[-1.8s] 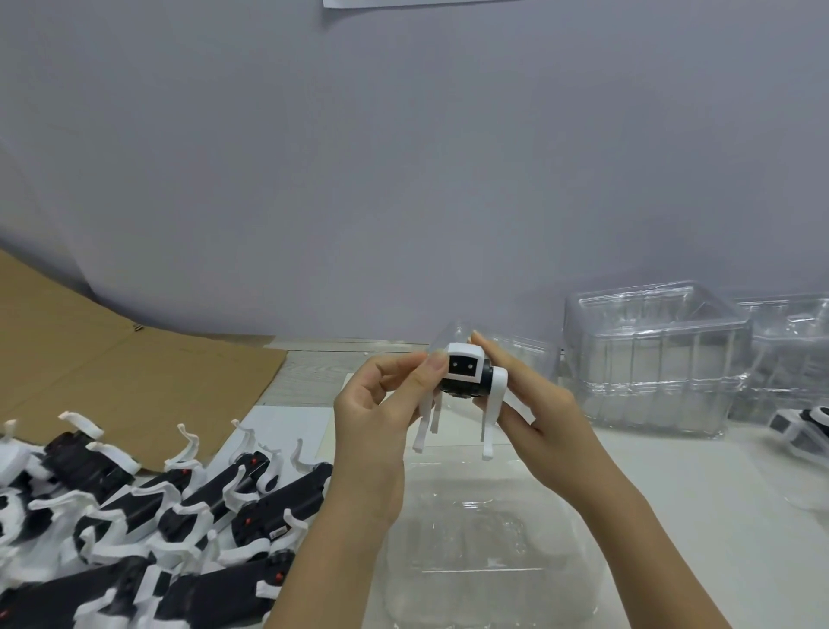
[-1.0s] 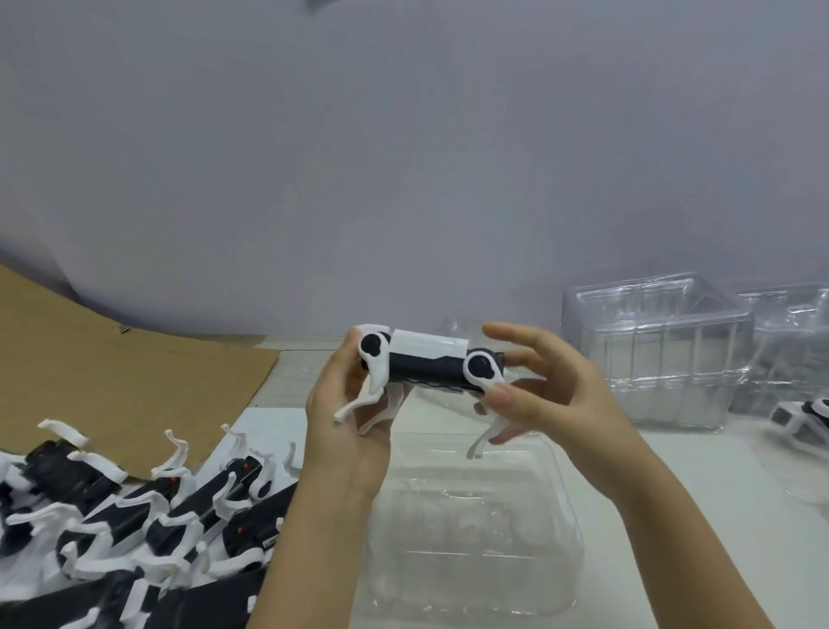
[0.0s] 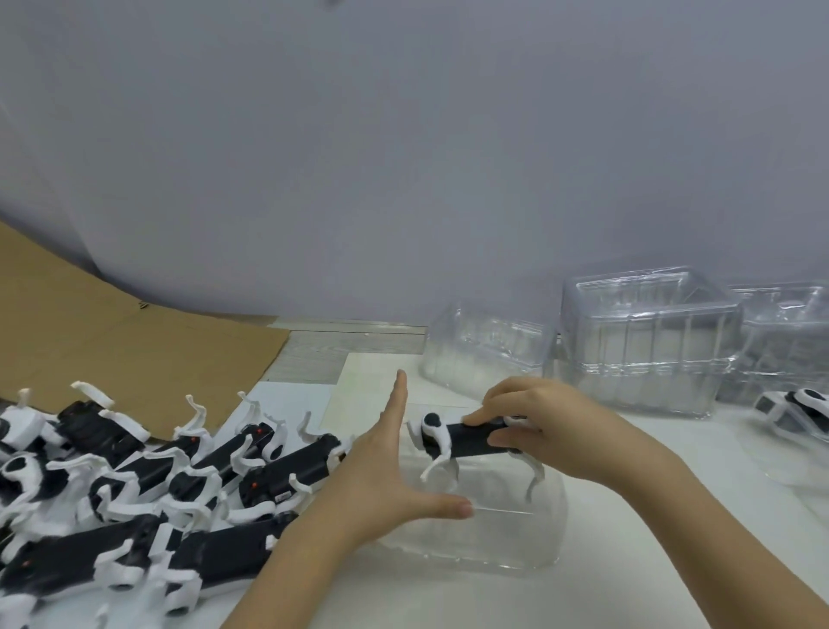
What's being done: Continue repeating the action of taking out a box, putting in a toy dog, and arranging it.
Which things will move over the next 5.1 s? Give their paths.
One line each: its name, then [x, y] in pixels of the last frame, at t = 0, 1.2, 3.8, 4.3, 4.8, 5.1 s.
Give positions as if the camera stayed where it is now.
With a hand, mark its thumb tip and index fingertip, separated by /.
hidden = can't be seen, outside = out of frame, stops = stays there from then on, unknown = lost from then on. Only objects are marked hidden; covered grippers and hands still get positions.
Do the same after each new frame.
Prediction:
black and white toy robot dog: [471, 437] [471, 387] outside outside hidden hidden
clear plastic tray: [477, 506] [470, 403] outside outside outside hidden
clear plastic tray (short nested stack): [486, 353] [486, 353] [486, 353] [486, 353] [475, 362] [463, 364]
left hand: [482, 517]/[402, 361] [439, 385]/[395, 330] unknown
right hand: [486, 428]/[454, 414] [497, 394]/[527, 342] outside [708, 475]/[707, 429] [478, 415]/[482, 345] [459, 422]/[491, 353]

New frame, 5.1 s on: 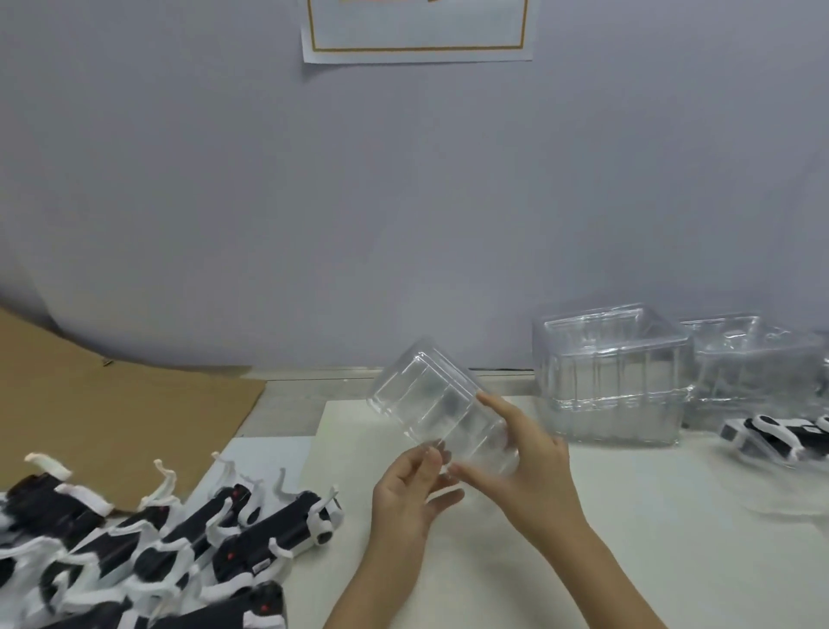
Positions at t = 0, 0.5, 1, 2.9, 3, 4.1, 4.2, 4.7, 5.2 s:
black and white toy robot dog: hidden hidden hidden hidden [320, 306] [475, 415] [482, 412] [461, 389] [456, 394]
clear plastic tray: hidden hidden [444, 432] [475, 532] stops
clear plastic tray (short nested stack): [443, 409] [453, 406] [503, 366] [441, 426] stops
right hand: [442, 469]/[469, 398] [448, 484]/[484, 390] [488, 430]/[544, 360] unknown

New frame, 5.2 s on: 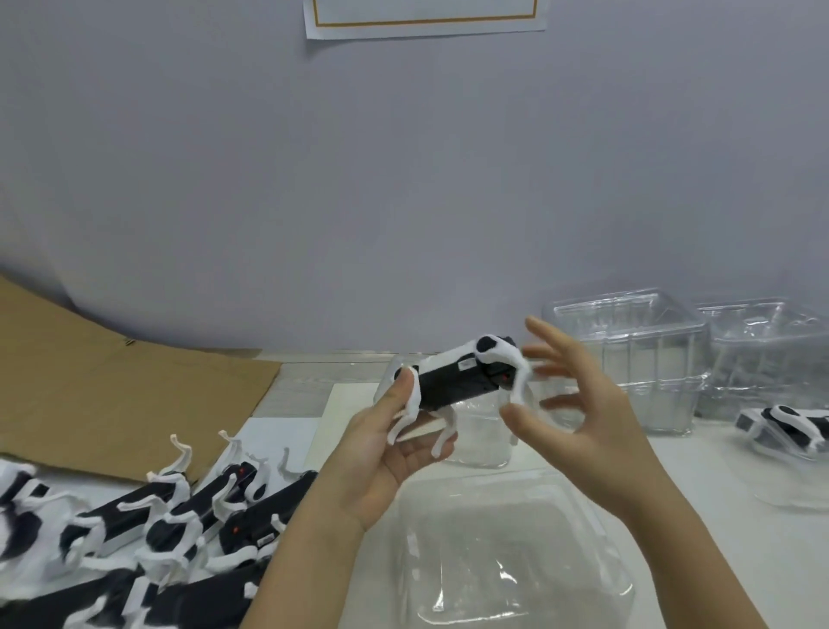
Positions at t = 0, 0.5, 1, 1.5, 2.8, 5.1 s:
black and white toy robot dog: [456, 377] [508, 500] [497, 543] [500, 474] [472, 398] outside
clear plastic tray: [508, 551] [508, 551] [507, 584] [496, 490] [501, 428] outside
left hand: [420, 372]/[451, 387] outside/[426, 443] [484, 620]/[417, 455] [454, 439]/[409, 396] [481, 429]/[468, 395] unknown
right hand: [502, 408]/[523, 323] [537, 511]/[505, 482] [495, 545]/[487, 520] [559, 466]/[547, 405] unknown

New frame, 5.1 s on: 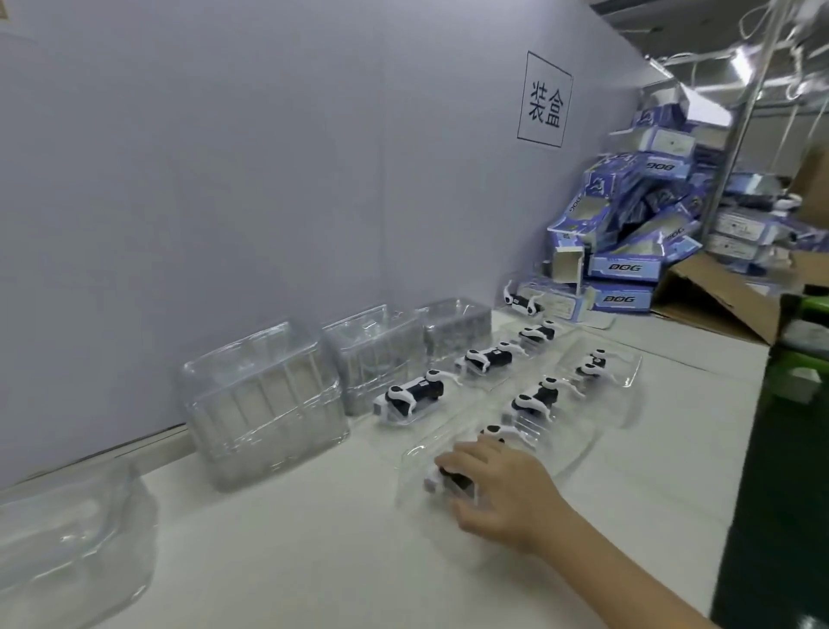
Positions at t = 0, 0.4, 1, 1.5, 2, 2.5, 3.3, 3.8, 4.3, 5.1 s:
black and white toy robot dog: [469, 464] [512, 415] hidden hidden hidden hidden hidden hidden hidden hidden
clear plastic tray: [473, 490] [519, 444] hidden hidden hidden hidden hidden hidden hidden hidden
clear plastic tray (short nested stack): [65, 545] [65, 545] [2, 574] outside outside outside [3, 449] outside outside outside
right hand: [456, 501]/[443, 468] [495, 428]/[478, 386] outside outside outside outside [33, 518]/[83, 403] outside unknown

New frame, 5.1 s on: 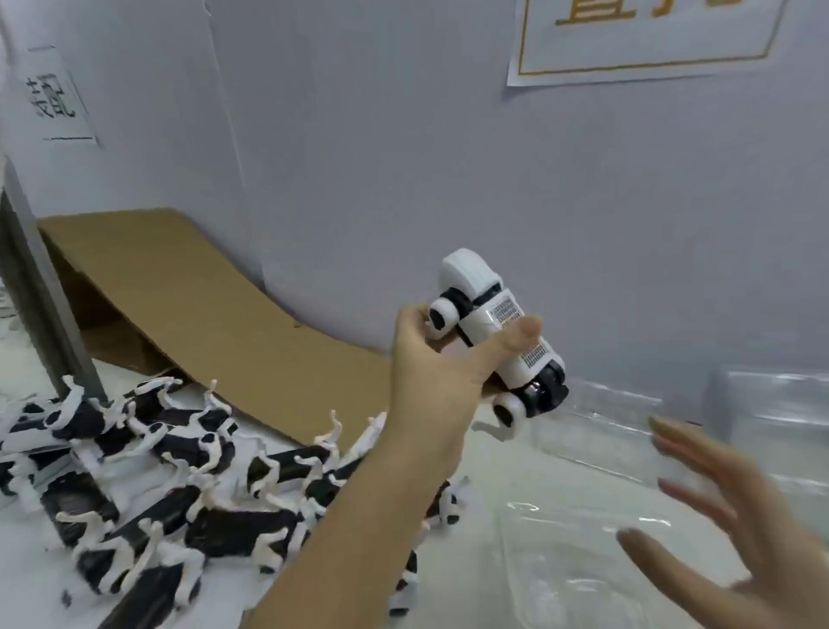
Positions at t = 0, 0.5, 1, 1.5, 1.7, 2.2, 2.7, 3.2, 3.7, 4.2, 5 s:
black and white toy robot dog: hidden [691, 456] [614, 546] [627, 513] [602, 561] [603, 558] [596, 580] [622, 478] [649, 452] [630, 463] [641, 440]
clear plastic tray: [589, 571] [589, 571] [589, 571] [589, 571] [589, 571] [589, 571] [589, 571] [635, 492] [661, 460] [669, 495] [669, 449]

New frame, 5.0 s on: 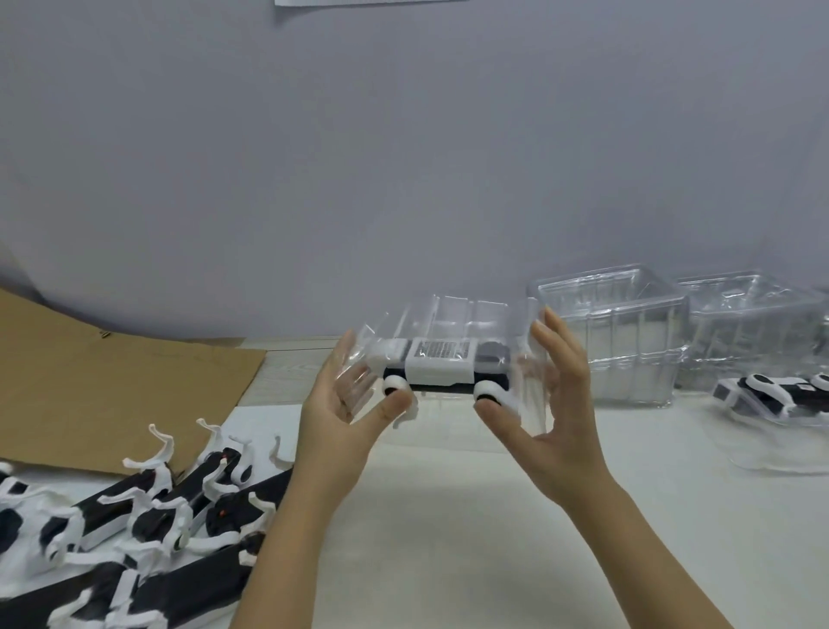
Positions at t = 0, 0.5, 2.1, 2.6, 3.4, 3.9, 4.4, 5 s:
black and white toy robot dog: [443, 366] [456, 385] hidden hidden hidden hidden hidden hidden
clear plastic tray: [447, 370] [462, 385] hidden hidden hidden hidden hidden hidden
clear plastic tray (short nested stack): [458, 355] [458, 355] [458, 355] [458, 355] [458, 355] [426, 365] [440, 361] [427, 394]
left hand: [408, 400]/[359, 327] [414, 414]/[362, 360] unknown
right hand: [483, 401]/[529, 326] [517, 413]/[569, 367] unknown

